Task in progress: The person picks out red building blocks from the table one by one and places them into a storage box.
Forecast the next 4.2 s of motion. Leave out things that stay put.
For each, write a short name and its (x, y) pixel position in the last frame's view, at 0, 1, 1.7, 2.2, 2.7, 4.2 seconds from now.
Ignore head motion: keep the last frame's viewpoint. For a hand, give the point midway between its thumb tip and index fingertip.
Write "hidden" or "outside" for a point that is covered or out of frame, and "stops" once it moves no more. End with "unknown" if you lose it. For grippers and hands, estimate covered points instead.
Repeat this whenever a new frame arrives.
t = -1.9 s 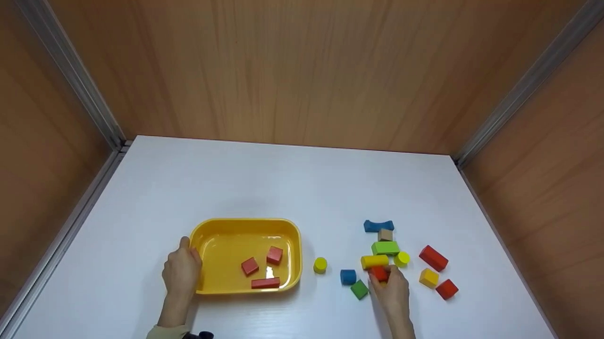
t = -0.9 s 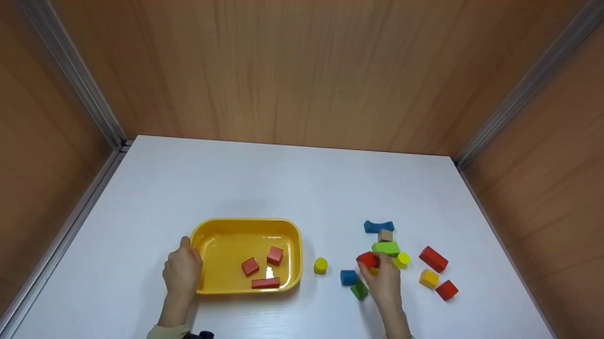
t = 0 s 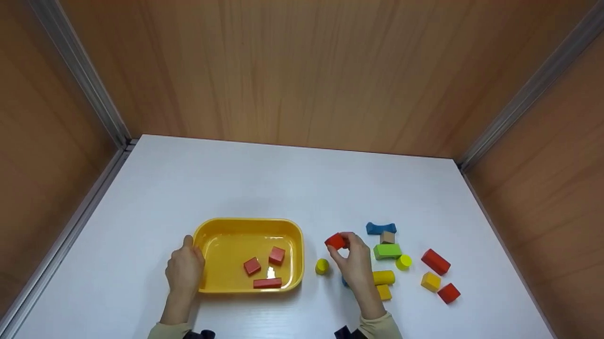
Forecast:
red cube block: (336, 242) (298, 229) (277, 232) (267, 233) (264, 240) (263, 242)
right hand: (329, 242) (289, 230) (269, 232) (261, 234) (257, 239) (258, 243)

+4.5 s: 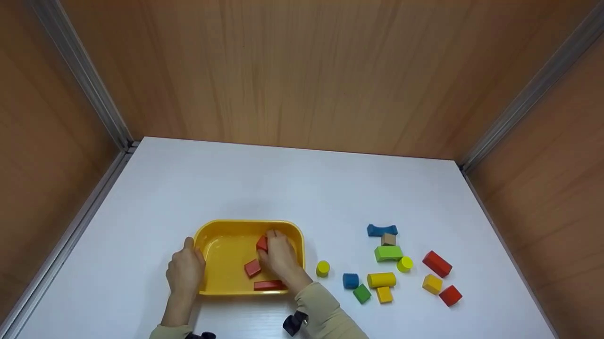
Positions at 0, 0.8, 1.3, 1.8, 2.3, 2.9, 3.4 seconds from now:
right hand: (258, 243) (268, 238) (287, 241) (311, 243) (338, 251) (365, 254) (390, 258)

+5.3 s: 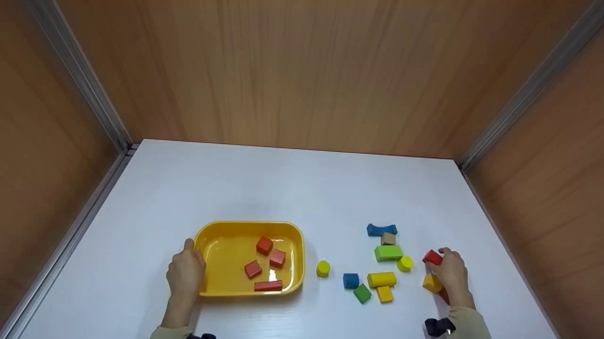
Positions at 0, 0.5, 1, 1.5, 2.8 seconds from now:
thick red rectangular block: (434, 258) (434, 258) (434, 257) (429, 250) (394, 238)
right hand: (430, 258) (429, 260) (427, 259) (423, 251) (386, 237)

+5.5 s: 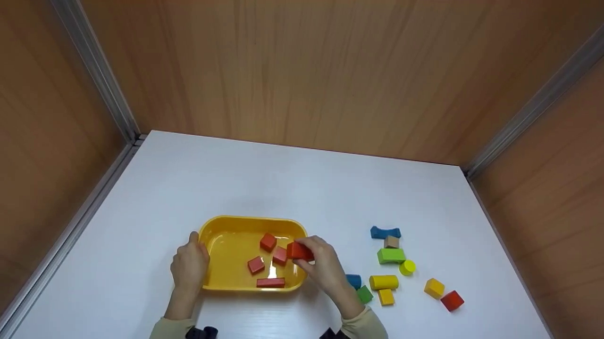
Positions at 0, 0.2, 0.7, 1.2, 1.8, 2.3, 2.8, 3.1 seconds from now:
thick red rectangular block: (300, 251) (291, 253) (269, 259) (250, 264) (234, 270) (227, 268) stops
right hand: (290, 251) (281, 253) (258, 260) (241, 265) (224, 272) (219, 270) (222, 269) (225, 270)

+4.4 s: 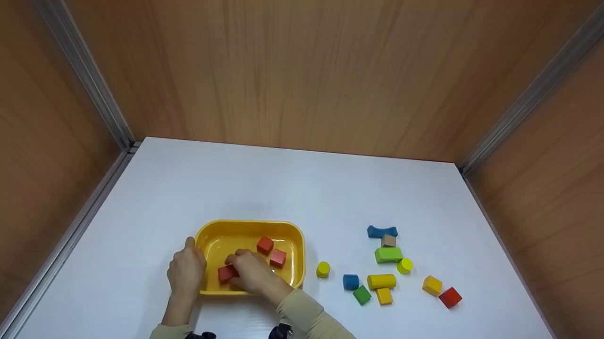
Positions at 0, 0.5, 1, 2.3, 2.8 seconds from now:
right hand: (223, 272) (227, 264) (243, 265) (323, 260) (352, 262)

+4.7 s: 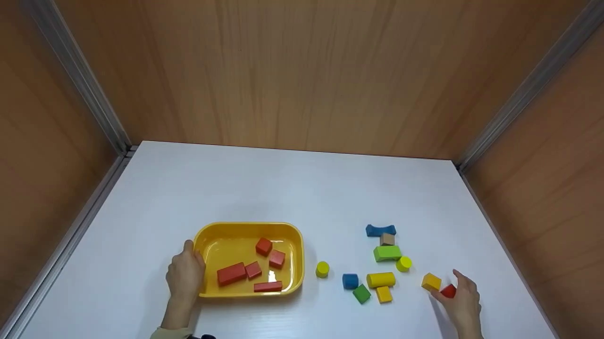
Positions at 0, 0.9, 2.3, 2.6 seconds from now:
red cube block: (449, 291) (448, 292) (430, 277) (414, 270)
right hand: (440, 283) (436, 289) (420, 272) (401, 265)

